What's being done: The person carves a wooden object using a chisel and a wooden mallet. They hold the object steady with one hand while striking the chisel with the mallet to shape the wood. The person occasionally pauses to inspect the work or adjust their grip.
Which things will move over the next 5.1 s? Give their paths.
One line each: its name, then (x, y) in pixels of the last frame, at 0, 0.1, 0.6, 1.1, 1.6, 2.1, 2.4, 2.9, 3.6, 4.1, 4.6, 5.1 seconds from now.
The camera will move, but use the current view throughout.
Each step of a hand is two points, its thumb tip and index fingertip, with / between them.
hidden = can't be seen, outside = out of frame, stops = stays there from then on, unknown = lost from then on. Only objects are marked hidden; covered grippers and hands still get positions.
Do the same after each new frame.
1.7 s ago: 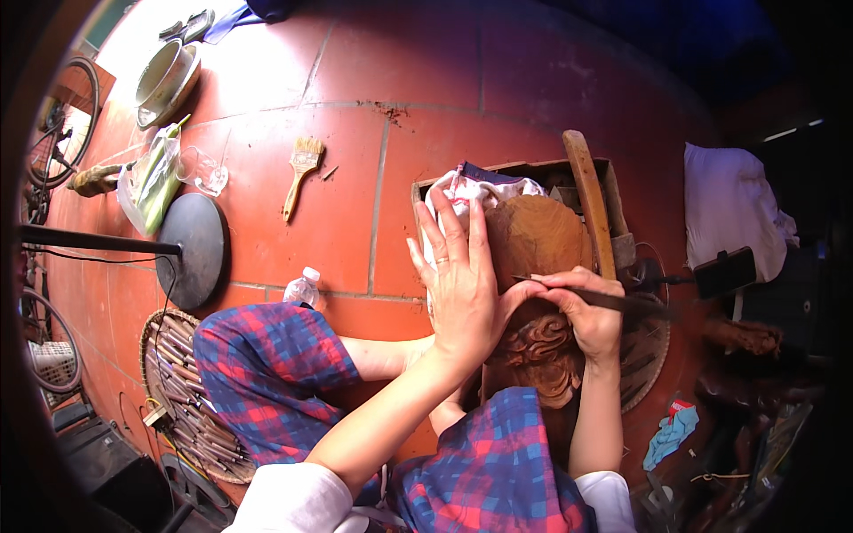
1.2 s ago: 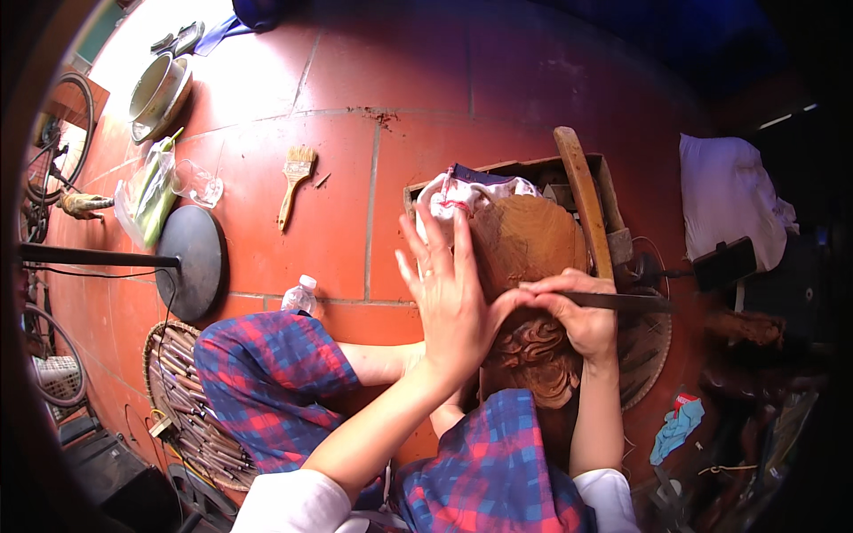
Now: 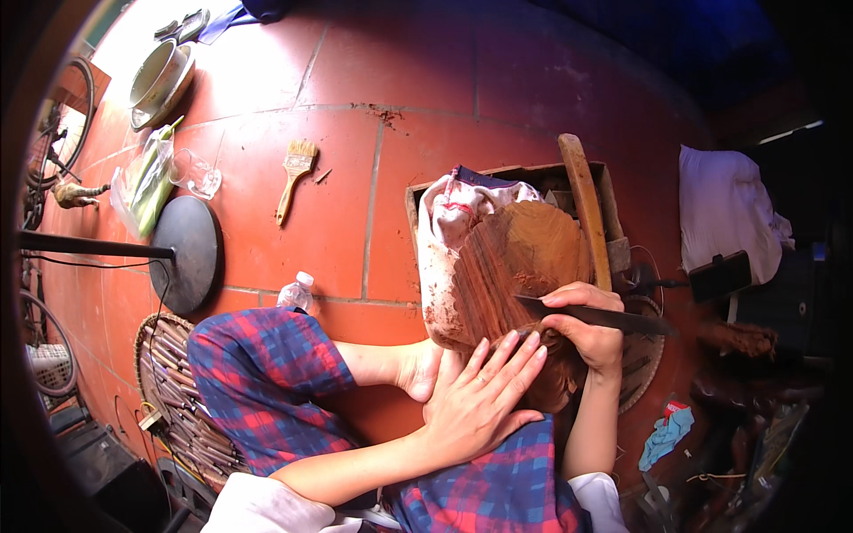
dark pointed carving knife: (596, 316) (589, 321) (596, 303) (599, 290) (595, 300) (635, 318) (662, 378) (577, 374) hidden hidden hidden hidden
left hand: (538, 422)/(537, 351) (549, 414)/(537, 335) (582, 405)/(553, 318) (597, 402)/(561, 305) (584, 420)/(550, 318) (561, 391)/(564, 295) (512, 337)/(520, 289) (511, 374)/(534, 341) (490, 303)/(465, 230) (479, 306)/(448, 238) (480, 306)/(449, 236) (526, 356)/(552, 298)
right hand: (548, 313)/(548, 300) (538, 321)/(536, 308) (553, 303)/(547, 294) (557, 295)/(548, 285) (551, 298)/(542, 288) (600, 302)/(595, 288) (641, 381)/(646, 375) (583, 364)/(583, 369) (583, 363)/(587, 372) (586, 355)/(585, 365) (602, 405)/(605, 413) (681, 367)/(686, 360)

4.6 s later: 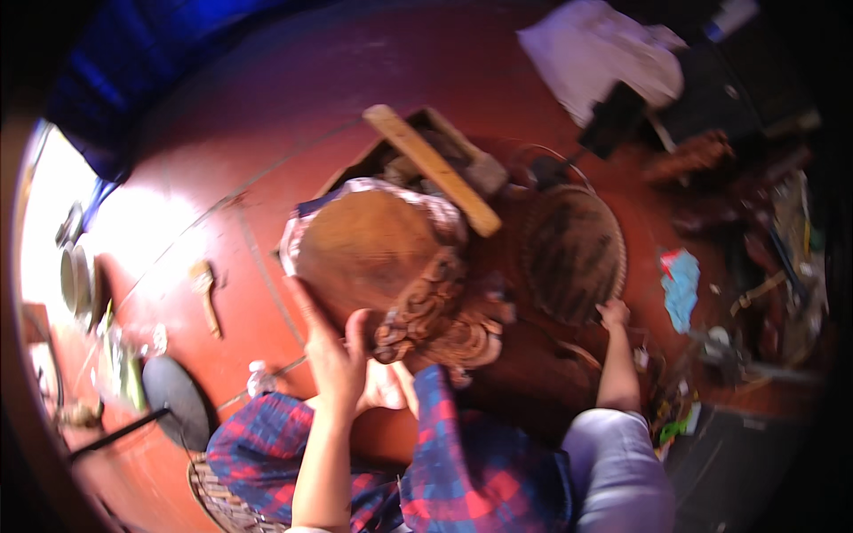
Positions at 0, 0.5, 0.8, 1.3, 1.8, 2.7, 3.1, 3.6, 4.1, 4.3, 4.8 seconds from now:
dark flat steel chisel: hidden (646, 226) (457, 205) (304, 210) (299, 221) (290, 205) (329, 125) (391, 150) (395, 171) (382, 124) (386, 159)
left hand: (358, 312)/(289, 278) (421, 331)/(407, 269) (354, 264)/(332, 218) (351, 282)/(330, 268) (347, 285)/(325, 255) (354, 285)/(326, 244) (339, 221)/(314, 216) (404, 241)/(377, 216) (397, 240)/(373, 210) (398, 226)/(364, 197) (398, 231)/(367, 199)
right hand: (596, 305)/(604, 309) (626, 234)/(629, 224) (408, 239)/(414, 240) (275, 209)/(299, 247) (273, 226)/(297, 247) (260, 207)/(301, 248) (339, 26)/(284, 105) (372, 121)/(376, 163) (374, 146)/(387, 196) (365, 105)/(369, 154) (364, 135)/(374, 180)

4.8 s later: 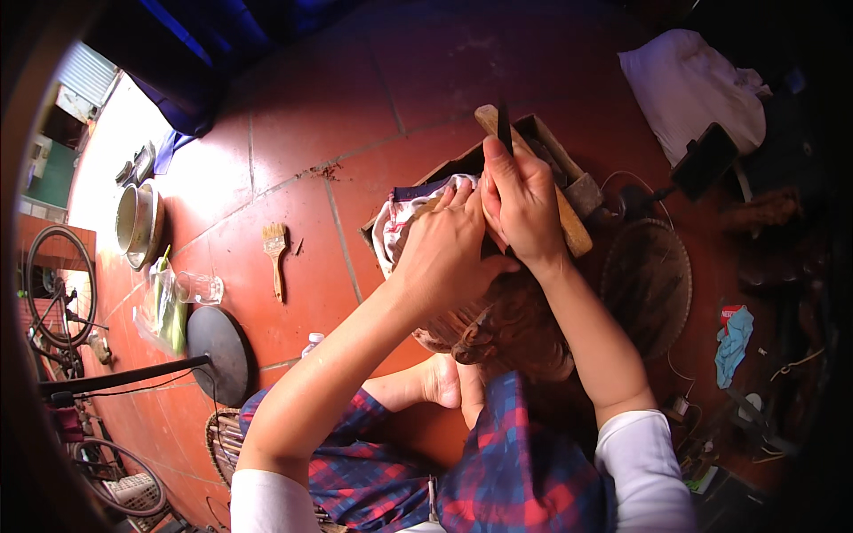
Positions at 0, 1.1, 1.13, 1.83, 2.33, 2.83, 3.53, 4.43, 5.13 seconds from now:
dark flat steel chisel: (505, 160) (551, 131) (549, 137) (530, 137) (518, 163) (516, 128) (528, 132) stops
left hand: (503, 233)/(477, 196) (534, 227)/(521, 196) (532, 228)/(522, 195) (518, 228)/(492, 185) (524, 248)/(499, 197) (512, 217)/(485, 176) (509, 212)/(490, 179) (521, 222)/(492, 183) (526, 213)/(495, 174)
right hand: (491, 133)/(494, 179) (552, 125)/(541, 157) (547, 134)/(538, 166) (519, 131)/(517, 172) (506, 160)/(507, 200) (512, 111)/(507, 157) (523, 109)/(520, 154) (521, 114)/(521, 163) (532, 105)/(527, 153)

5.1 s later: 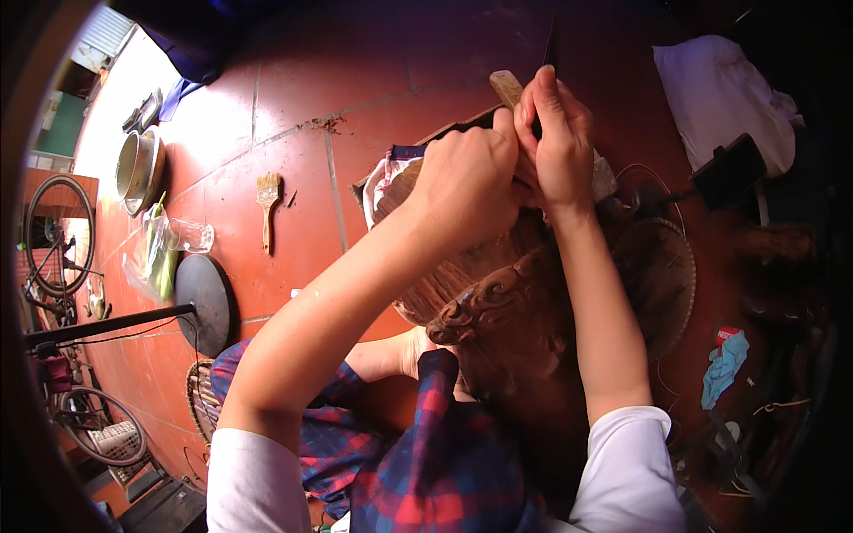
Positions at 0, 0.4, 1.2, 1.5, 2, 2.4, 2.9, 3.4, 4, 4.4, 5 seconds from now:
dark flat steel chisel: (542, 96) (557, 97) (559, 124) (563, 129) (549, 64) (568, 97) (554, 75) (530, 100) (525, 91) (521, 75) (506, 82)
left hand: (528, 192)/(497, 144) (529, 198)/(504, 146) (529, 208)/(512, 163) (539, 213)/(518, 168) (529, 165)/(498, 126) (535, 187)/(511, 145) (532, 170)/(502, 134) (513, 186)/(491, 152) (522, 197)/(505, 164) (516, 183)/(496, 150) (522, 182)/(498, 153)
right hand: (546, 71)/(535, 125) (558, 77)/(541, 125) (568, 103)/(551, 151) (570, 103)/(551, 148) (557, 43)/(536, 93) (573, 79)/(553, 126) (548, 56)/(545, 106) (513, 84)/(518, 133) (523, 65)/(516, 113) (521, 52)/(518, 103) (503, 71)/(504, 119)

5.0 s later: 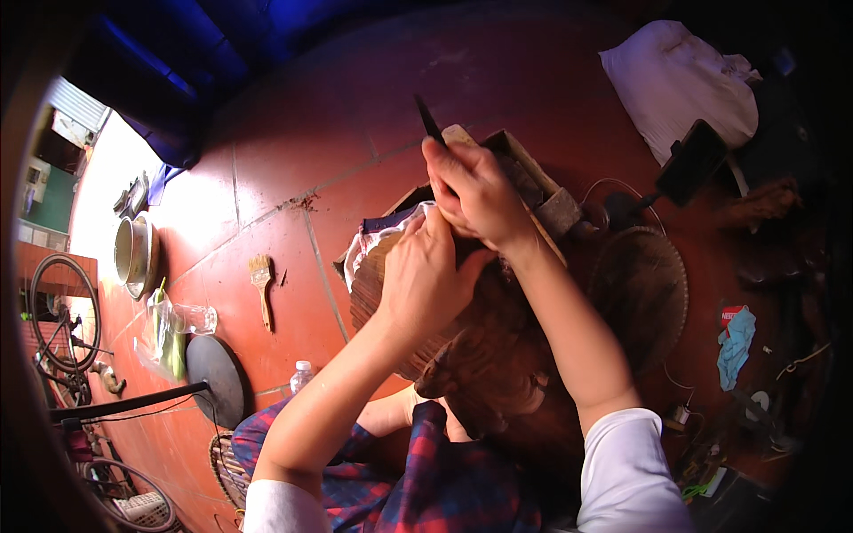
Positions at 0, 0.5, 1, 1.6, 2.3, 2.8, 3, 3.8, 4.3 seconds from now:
dark flat steel chisel: (440, 149) (441, 133) (452, 150) (466, 170) (463, 157) (464, 116) (455, 160) (452, 131) (458, 172)
left hand: (476, 237)/(448, 216) (457, 223)/(431, 202) (473, 257)/(448, 225) (495, 256)/(469, 219) (483, 252)/(458, 214) (469, 210)/(442, 195) (483, 258)/(450, 229) (466, 218)/(437, 200) (478, 256)/(448, 225)
right hand: (432, 142)/(443, 187) (429, 115)/(435, 161) (439, 142)/(448, 185) (453, 159)/(465, 205) (449, 141)/(459, 185) (454, 94)/(456, 141) (436, 144)/(452, 191) (437, 106)/(442, 149) (441, 146)/(452, 195)

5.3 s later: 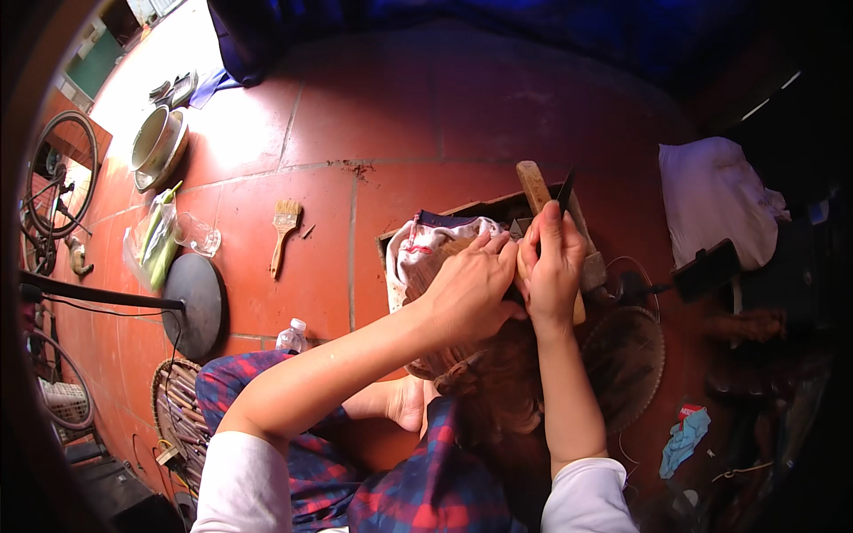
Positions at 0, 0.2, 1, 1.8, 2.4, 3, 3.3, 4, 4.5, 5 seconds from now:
dark flat steel chisel: (556, 216) (572, 189) (564, 218) (582, 181) (574, 181) (636, 295) (558, 239) (536, 219) (523, 223) (543, 185)
left hand: (519, 293)/(511, 252) (523, 274)/(511, 234) (524, 295)/(514, 249) (538, 261)/(525, 226) (534, 268)/(523, 231) (457, 393)/(471, 366) (516, 319)/(525, 258) (506, 288)/(500, 252) (500, 301)/(489, 245) (506, 266)/(494, 229)
right hand: (554, 200)/(536, 238) (570, 176)/(550, 212) (561, 200)/(546, 239) (592, 162)/(571, 201) (584, 161)/(565, 195) (666, 280)/(631, 292) (561, 227)/(538, 252) (534, 213)/(522, 250) (518, 215)/(506, 243) (540, 172)/(525, 208)

